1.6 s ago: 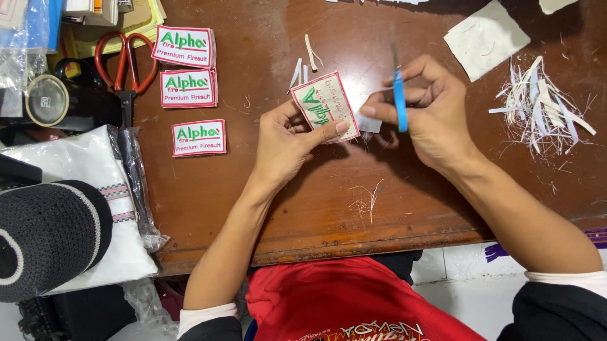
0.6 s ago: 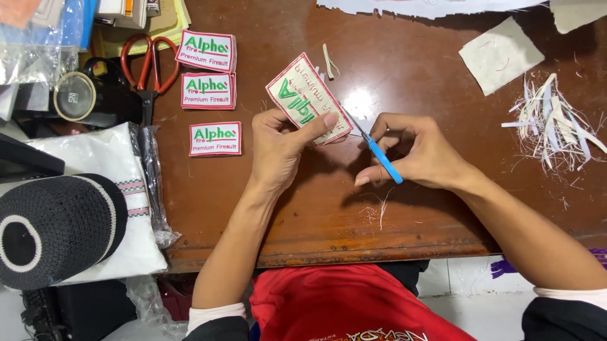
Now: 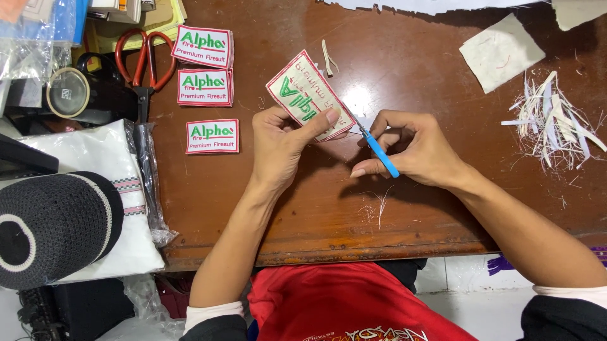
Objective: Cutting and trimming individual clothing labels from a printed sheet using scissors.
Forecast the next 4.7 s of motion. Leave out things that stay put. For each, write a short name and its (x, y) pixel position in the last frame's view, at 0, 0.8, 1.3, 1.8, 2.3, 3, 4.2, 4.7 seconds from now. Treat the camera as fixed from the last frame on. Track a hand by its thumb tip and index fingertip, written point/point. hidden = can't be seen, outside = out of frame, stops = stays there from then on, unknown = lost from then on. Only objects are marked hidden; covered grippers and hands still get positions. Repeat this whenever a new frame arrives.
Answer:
Alpha clothing label: (309, 97) (308, 96) (310, 96) (310, 95) (312, 96) (312, 95) (315, 98) (321, 100)
left hand: (341, 114)/(328, 103) (339, 111)/(328, 104) (341, 111)/(330, 103) (339, 111)/(329, 104) (341, 111)/(331, 105) (336, 112)/(327, 105) (342, 112)/(331, 104) (352, 118)/(340, 109)

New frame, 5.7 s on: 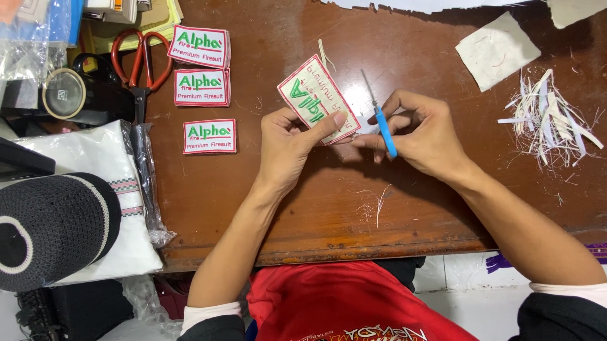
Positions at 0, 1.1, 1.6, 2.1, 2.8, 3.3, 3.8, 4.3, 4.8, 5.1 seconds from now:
Alpha clothing label: (319, 99) (336, 115) (340, 118) (340, 120) (335, 109) (341, 97) (367, 98) (368, 94) (358, 100) (351, 96)
small blue-handled scissors: (379, 114) (371, 124) (371, 123) (372, 122) (419, 80) (400, 93) (420, 78) (424, 77) (433, 67) (438, 66)
left hand: (347, 116)/(335, 108) (347, 107)/(345, 109) (352, 110)/(349, 112) (353, 111)/(350, 113) (342, 109)/(345, 108) (337, 101)/(328, 87) (350, 120)/(351, 122) (345, 111)/(339, 93) (339, 112)/(336, 93) (333, 103)/(327, 85)
right hand: (354, 144)/(370, 125) (354, 153)/(369, 136) (358, 148)/(370, 134) (358, 148)/(371, 133) (382, 108)/(404, 96) (365, 119)/(390, 102) (381, 107)/(400, 90) (375, 104)/(407, 88) (392, 96)/(422, 86) (395, 90)/(416, 79)

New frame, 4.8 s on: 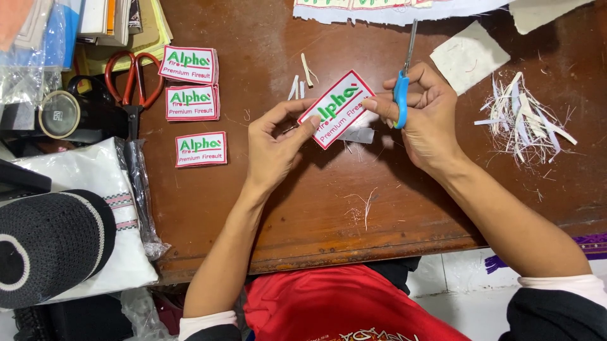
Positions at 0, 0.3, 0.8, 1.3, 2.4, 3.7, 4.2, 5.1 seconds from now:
Alpha clothing label: (337, 109) (330, 106) (339, 104) (342, 101) (150, 100) (200, 148) (203, 155) (196, 157)
small blue-handled scissors: (403, 76) (407, 74) (406, 72) (410, 72) (390, 78) (397, 94) (388, 96) (313, 106)
left hand: (319, 121)/(316, 104) (313, 113)/(307, 96) (312, 118)/(298, 86) (311, 108)/(318, 105) (135, 130)/(125, 112) (227, 165)/(208, 127) (211, 174)/(205, 133) (313, 100)/(320, 101)
right hand: (368, 104)/(395, 94) (369, 99)/(390, 87) (369, 96)/(394, 84) (372, 95)/(397, 83) (372, 103)/(401, 93) (375, 119)/(423, 110) (373, 120)/(412, 113) (345, 128)/(333, 114)

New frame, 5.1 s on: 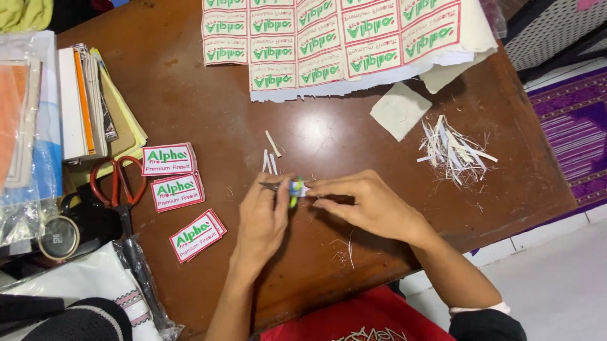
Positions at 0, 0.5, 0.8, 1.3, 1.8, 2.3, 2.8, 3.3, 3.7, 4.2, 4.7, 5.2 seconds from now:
small blue-handled scissors: (288, 188) (231, 184) (204, 189) (181, 194) (155, 196) (155, 195) (160, 192) (147, 196) (145, 197) (143, 197) (149, 197) (157, 195)
cream fabric square: (400, 111) (397, 92) (343, 126) (269, 120) (239, 124) (255, 126) (322, 176) (217, 160) (285, 202) (264, 186) (245, 179) (272, 134)
wide white backing strip: (317, 186) (317, 186) (317, 186) (317, 186) (317, 186) (317, 186) (335, 210) (341, 221) stops
few thin fabric trimmings: (270, 156) (270, 156) (270, 156) (270, 156) (270, 156) (270, 156) (330, 197) (360, 192) stops
left hand: (287, 181)/(293, 178) (229, 174)/(244, 174) (193, 181)/(214, 178) (168, 184)/(190, 178) (144, 190)/(167, 178) (142, 187)/(164, 176) (145, 186)/(173, 177) (128, 189)/(152, 177) (131, 191)/(152, 179) (130, 188)/(151, 177) (137, 189)/(159, 178) (144, 187)/(166, 177)
right hand: (319, 203)/(306, 193) (397, 105)/(393, 102) (351, 134)/(342, 110) (276, 123)/(271, 120) (254, 122)/(244, 124) (268, 132)/(255, 133) (337, 182)/(322, 177) (229, 163)/(222, 166) (296, 217)/(290, 219) (276, 198)/(267, 197) (256, 191)/(246, 193) (290, 146)/(280, 144)

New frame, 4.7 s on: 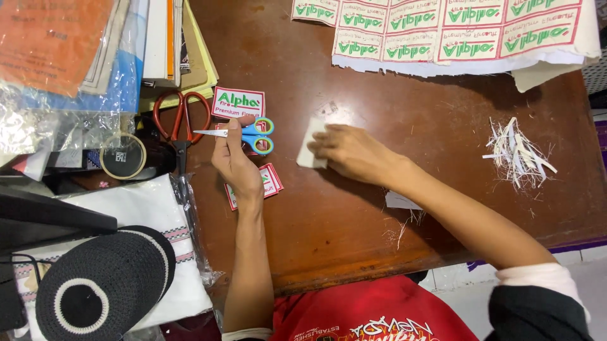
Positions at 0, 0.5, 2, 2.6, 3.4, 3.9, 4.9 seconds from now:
small blue-handled scissors: (242, 135) (247, 135) (262, 136) (271, 135) (272, 136) (271, 138) (285, 139)
cream fabric square: (318, 143) (352, 104) (435, 164) (406, 216) (524, 168) (416, 169) (532, 195)
wide white backing strip: (404, 201) (404, 201) (446, 210) (473, 199) (503, 168) (507, 177) (508, 171)
few thin fabric trimmings: (402, 186) (402, 186) (446, 199) (503, 185) hidden hidden hidden
pile of white fabric trimmings: (517, 154) (517, 154) (517, 154) (517, 154) (518, 138) (529, 154) (533, 151)
left hand: (234, 124)/(254, 119) (239, 124)/(258, 120) (255, 124)/(269, 122) (267, 124)/(278, 124) (267, 126)/(280, 127) (267, 127)/(282, 126) (281, 127)/(292, 129)
right hand: (325, 158)/(314, 158) (366, 121)/(360, 116) (441, 181)/(437, 180) (411, 234)/(405, 225) (540, 179)/(526, 176) (434, 187)/(419, 178) (541, 208)/(537, 210)

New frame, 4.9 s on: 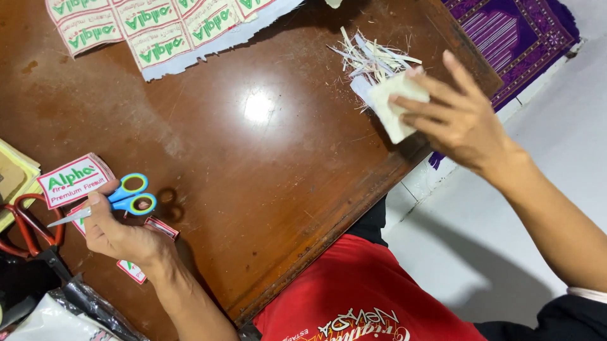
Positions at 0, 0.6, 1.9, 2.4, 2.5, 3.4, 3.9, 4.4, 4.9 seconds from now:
small blue-handled scissors: (112, 204) (115, 201) (196, 106) (181, 105) (177, 102) (201, 85) (213, 90) (240, 109) (246, 110)
cream fabric square: (400, 104) (450, 53) (332, 74) stops
sheet of Alpha labels: (175, 27) (175, 27) (175, 27) (175, 27) (175, 27) outside outside outside outside
left hand: (93, 198)/(118, 187) (100, 194)/(127, 182) (187, 92)/(202, 109) (179, 90)/(181, 86) (167, 86)/(174, 81) (174, 39)/(121, 65) (159, 62)/(160, 74) (191, 94)/(185, 103) (206, 78)/(196, 89)
right hand: (405, 117)/(401, 122) (462, 77)/(446, 73) (214, 102)/(212, 96) (193, 114)/(194, 107) (191, 109)/(195, 105) (205, 100)/(219, 101) (209, 108)/(237, 123) (237, 122)/(254, 144) (242, 122)/(258, 143)

